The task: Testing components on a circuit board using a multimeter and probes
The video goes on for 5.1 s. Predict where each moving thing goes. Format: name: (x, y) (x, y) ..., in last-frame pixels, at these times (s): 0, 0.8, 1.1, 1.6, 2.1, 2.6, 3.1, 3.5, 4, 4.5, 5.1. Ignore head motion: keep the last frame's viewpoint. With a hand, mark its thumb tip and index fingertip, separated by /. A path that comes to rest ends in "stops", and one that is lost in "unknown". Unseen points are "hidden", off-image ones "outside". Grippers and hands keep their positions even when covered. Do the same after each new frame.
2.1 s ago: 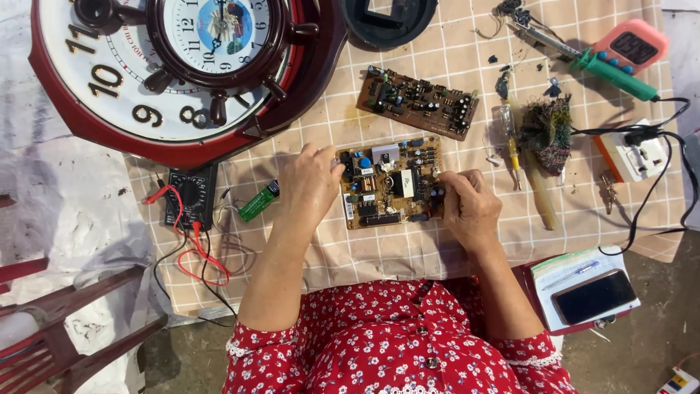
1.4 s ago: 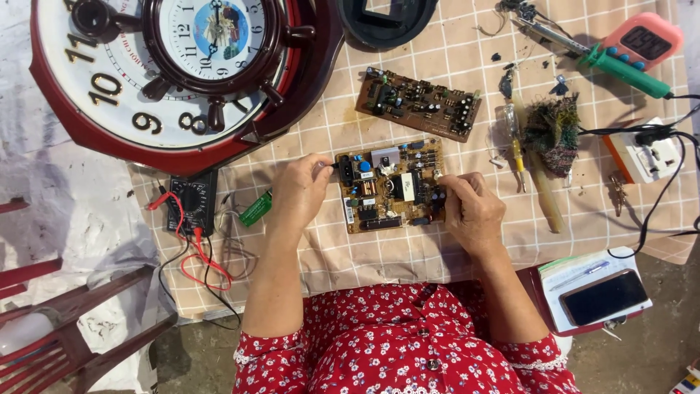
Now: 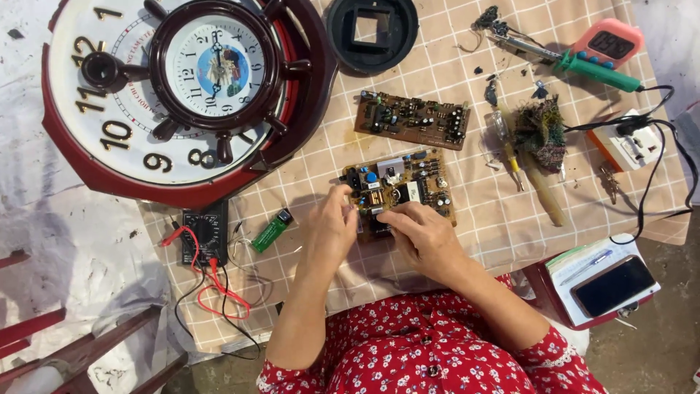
small screwdriver with red and clear handle: hidden hidden (493, 169) (550, 10) (499, 93) (517, 101) (402, 185) (424, 164) (412, 177) (407, 182) (404, 192)
left hand: (356, 214)/(352, 196) (369, 221)/(356, 194) (350, 194)/(339, 168) (358, 208)/(364, 202) (570, 384)/outside (367, 227)/(362, 214) (339, 181)/(336, 170) (341, 205)/(334, 199) (343, 203)/(334, 193) (343, 203)/(337, 196) (390, 217)/(393, 200)
right hand: (393, 225)/(379, 218) (450, 247)/(437, 239) (502, 162)/(491, 164) outside/(547, 11) (498, 75)/(488, 102) (529, 95)/(514, 93) (408, 189)/(402, 184) (429, 164)/(424, 161) (418, 179)/(416, 175) (412, 185)/(408, 186) (406, 191)/(397, 190)

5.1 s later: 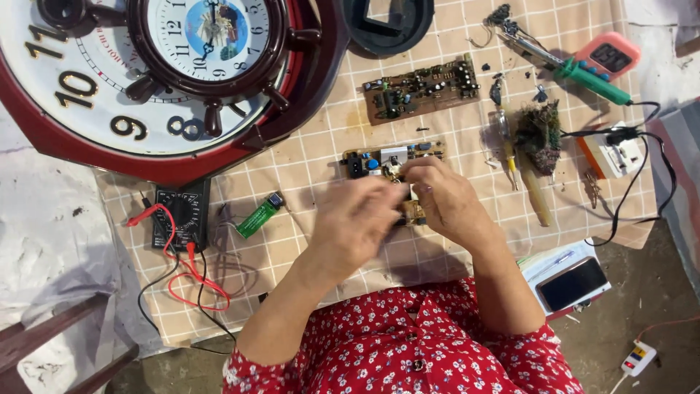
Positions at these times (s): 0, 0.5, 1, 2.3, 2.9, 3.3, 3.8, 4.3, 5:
small screwdriver with red and clear handle: (413, 184) (426, 182) hidden hidden (429, 178) (429, 177) (465, 185) (495, 191) (489, 186)
yellow power supply circuit board: (396, 184) (398, 190) (404, 198) (407, 198) (406, 196) (406, 196) (406, 191) (392, 188) (392, 188)
left hand: (400, 209)/(405, 191) (431, 180)/(430, 184) (430, 189)/(433, 181) (435, 191)/(435, 183) (437, 193)/(423, 180) (439, 187)/(428, 176) (429, 188)/(424, 172) (340, 189)/(342, 182) (344, 163)/(344, 159)
right hand: (417, 183)/(407, 181) (420, 180)/(408, 160) (417, 177)/(411, 171) (422, 180)/(421, 170) (416, 187)/(409, 166) (418, 186)/(410, 167) (436, 178)/(418, 173) (506, 189)/(496, 182) (504, 184)/(498, 174)

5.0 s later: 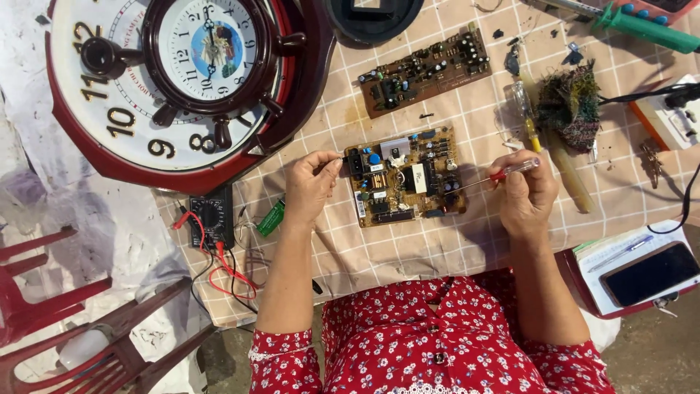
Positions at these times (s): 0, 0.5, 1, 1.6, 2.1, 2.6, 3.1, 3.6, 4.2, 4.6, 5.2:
small screwdriver with red and clear handle: (501, 174) (491, 181) (351, 168) (318, 169) (320, 172) (322, 172) (323, 169) (315, 174) (322, 172) (331, 174) (328, 176)
right hand: (517, 171)/(512, 159) (501, 178)/(498, 166) (352, 168)/(345, 162) (324, 169)/(311, 164) (319, 172)/(307, 165) (324, 175)/(312, 166) (321, 173)/(312, 168) (314, 172)/(301, 164) (325, 173)/(318, 169) stops

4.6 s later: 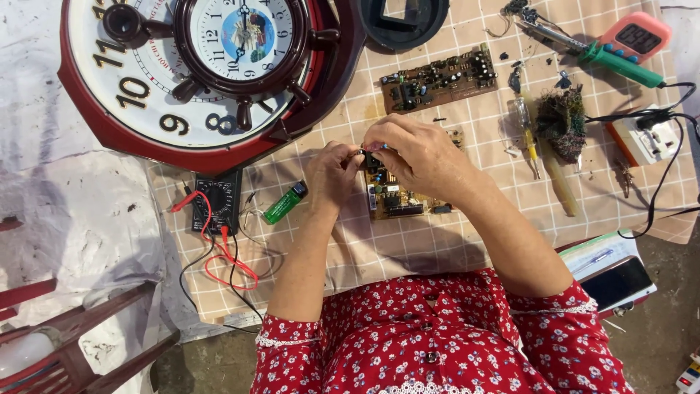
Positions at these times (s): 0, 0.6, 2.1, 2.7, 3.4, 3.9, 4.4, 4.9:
small screwdriver with red and clear handle: (375, 147) (369, 150) (354, 150) (382, 138) (448, 149) (439, 148) (430, 149) (437, 149)
left hand: (362, 158)/(360, 153) (363, 157)/(360, 152) (363, 151)/(358, 155) (362, 155)/(365, 153) (357, 154)/(353, 156) (349, 151)/(349, 146) (360, 154)/(360, 148) (357, 153)/(359, 148)
right hand: (375, 147)/(363, 140) (369, 150)/(358, 142) (346, 154)/(345, 149) (388, 138)/(382, 132) (458, 149)/(451, 145) (450, 147)/(441, 142) (441, 151)/(434, 146) (446, 150)/(441, 146)

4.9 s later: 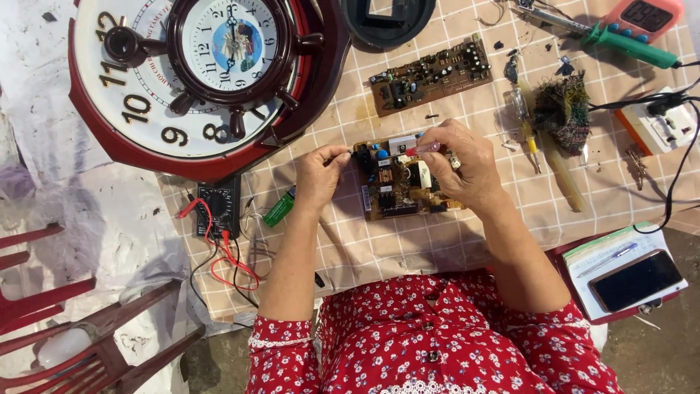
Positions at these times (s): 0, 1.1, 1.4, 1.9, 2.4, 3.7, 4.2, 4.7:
small screwdriver with red and clear handle: (415, 151) (342, 157) (343, 158) (345, 156) (341, 152) hidden hidden (367, 137)
left hand: (347, 155)/(349, 150) (351, 163)/(349, 155) (351, 163)/(350, 158) (350, 160)/(349, 152) (333, 158)/(334, 142) (347, 153)/(351, 155) (345, 153)/(345, 152) (345, 160)/(345, 152)
right hand: (422, 151)/(420, 147) (338, 158)/(331, 150) (340, 160)/(334, 152) (343, 157)/(337, 151) (338, 153)/(332, 148) (323, 149)/(323, 148) (328, 153)/(325, 146) (366, 143)/(362, 135)

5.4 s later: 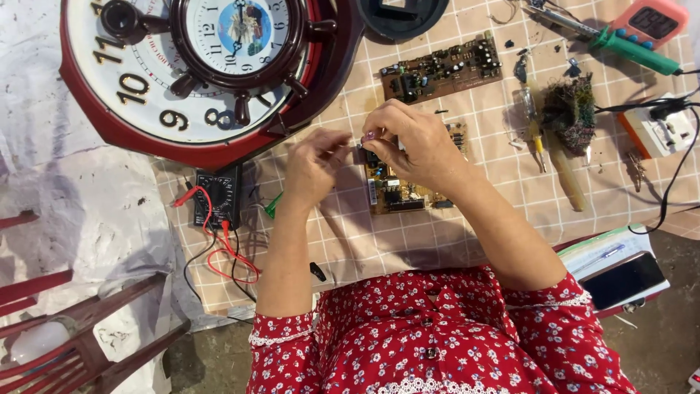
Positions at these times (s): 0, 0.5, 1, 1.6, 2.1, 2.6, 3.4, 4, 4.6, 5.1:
small screwdriver with red and clear handle: (369, 137) (360, 139) (361, 135) (365, 131) (377, 131) (368, 136) (363, 141) (356, 138) (354, 142) (358, 145)
left hand: (349, 149)/(351, 139) (369, 145)/(361, 142) (371, 142)/(368, 139) (358, 153)/(359, 139) (367, 159)/(356, 147) (365, 153)/(364, 143) (370, 154)/(365, 139) (359, 142)/(366, 142) (358, 152)/(359, 153) (365, 151)/(363, 152)
right hand: (366, 139)/(368, 132) (356, 141)/(354, 133) (359, 138)/(357, 127) (368, 129)/(363, 120) (374, 132)/(375, 126) (365, 135)/(363, 131) (356, 139)/(365, 137) (353, 139)/(348, 130) (351, 141)/(347, 137) (351, 145)/(353, 141)

